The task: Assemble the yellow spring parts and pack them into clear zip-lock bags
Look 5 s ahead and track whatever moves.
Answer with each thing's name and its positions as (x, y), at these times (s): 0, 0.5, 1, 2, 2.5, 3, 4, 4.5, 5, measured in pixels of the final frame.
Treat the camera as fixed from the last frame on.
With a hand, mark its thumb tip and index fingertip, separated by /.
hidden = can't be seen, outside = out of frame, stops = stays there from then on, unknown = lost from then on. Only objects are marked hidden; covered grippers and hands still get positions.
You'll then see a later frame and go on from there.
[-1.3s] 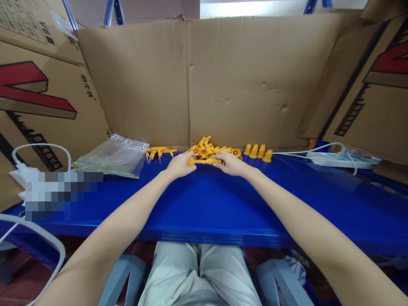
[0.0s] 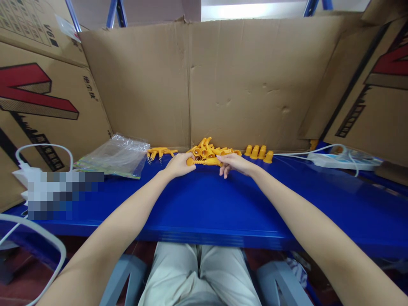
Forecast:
right hand: (215, 156)/(219, 165) (217, 149)/(218, 167) (215, 151)/(217, 166) (213, 157)/(217, 165) (211, 167)/(211, 157) (211, 163)/(211, 159) (218, 146)/(213, 157) (214, 162)/(212, 159) (214, 162)/(212, 160)

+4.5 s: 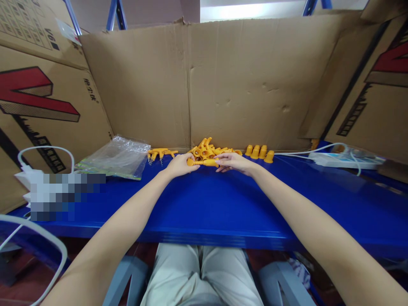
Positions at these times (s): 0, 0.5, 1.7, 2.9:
yellow T-handle corkscrew: (194, 162) (194, 163) (208, 136) (214, 143)
yellow plastic sleeve: (211, 162) (211, 162) (213, 145) hidden
left hand: (199, 166)/(195, 164) (199, 167)/(195, 163) (197, 169)/(194, 172) (198, 171)/(195, 174)
right hand: (214, 163)/(213, 159) (214, 162)/(213, 160) (215, 147)/(207, 142) (262, 155)/(270, 144)

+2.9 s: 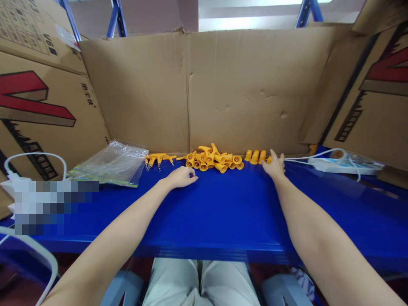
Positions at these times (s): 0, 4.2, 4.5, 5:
yellow T-handle corkscrew: (170, 159) (179, 173) (187, 175) (187, 167)
yellow plastic sleeve: (270, 159) hidden (239, 154) (219, 163)
left hand: (197, 177)/(194, 180) (177, 175)/(175, 175) (183, 177)/(181, 176) (186, 170)/(185, 169)

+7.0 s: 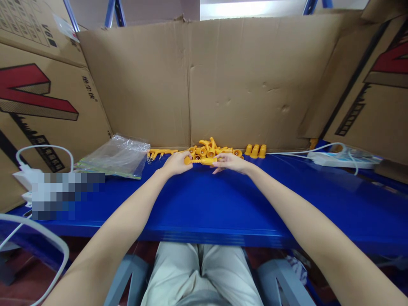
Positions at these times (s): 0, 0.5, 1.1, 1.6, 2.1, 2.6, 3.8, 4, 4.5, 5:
yellow T-handle corkscrew: (192, 161) (191, 160) (193, 160) (192, 159) (192, 160) (192, 160) (205, 141) (203, 143) stops
yellow plastic sleeve: (209, 161) (209, 160) (210, 159) (207, 158) (207, 160) (208, 159) (210, 148) (209, 148) hidden hidden
left hand: (190, 164)/(191, 161) (190, 164)/(191, 160) (195, 164)/(193, 158) (195, 163)/(191, 158) (195, 164)/(191, 158) (195, 164)/(192, 158) (193, 167)/(191, 168) stops
right hand: (211, 164)/(212, 162) (210, 162)/(211, 158) (213, 151)/(215, 166) (212, 161)/(211, 155) (213, 160)/(212, 158) (213, 158)/(212, 158) (208, 150)/(203, 144) (206, 148)/(206, 142) (250, 152)/(249, 148) (246, 157)/(250, 153)

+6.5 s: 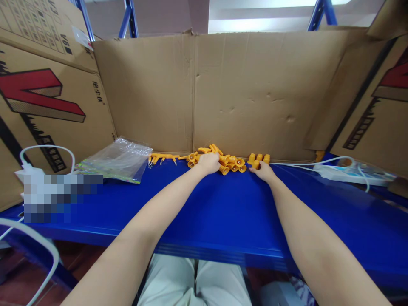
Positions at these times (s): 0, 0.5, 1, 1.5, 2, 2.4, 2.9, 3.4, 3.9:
yellow T-handle corkscrew: (173, 157) (173, 157) (175, 159) (173, 158) (172, 157) (175, 170) (183, 168) (186, 168) (190, 169)
yellow plastic sleeve: hidden (255, 164) (255, 164) (255, 164) (256, 164) (256, 166) (246, 154) (216, 167) (210, 169)
left hand: (217, 162)/(216, 159) (173, 163)/(174, 157) (174, 162)/(176, 160) (170, 164)/(174, 161) (176, 158)/(174, 159) (176, 174)/(172, 172) (183, 171)/(183, 169) (187, 171)/(187, 168) (190, 172)/(190, 169)

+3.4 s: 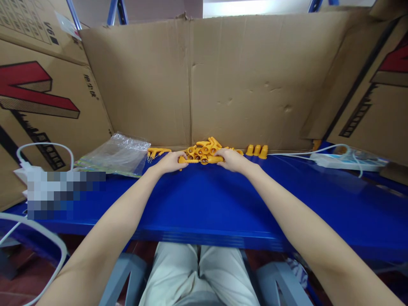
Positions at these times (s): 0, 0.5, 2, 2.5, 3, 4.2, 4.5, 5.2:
yellow plastic sleeve: (215, 159) (210, 161) stops
left hand: (187, 164)/(186, 162) (190, 165)/(190, 162) (192, 165)/(191, 163) (193, 165)/(192, 163) (191, 165)/(191, 162) (195, 165)/(190, 163) stops
right hand: (218, 164)/(213, 159) (210, 166)/(205, 160) (213, 152)/(214, 168) (216, 149)/(215, 167) (211, 158)/(213, 165) (211, 161)/(210, 162) (210, 157)/(212, 164) (211, 154)/(208, 159)

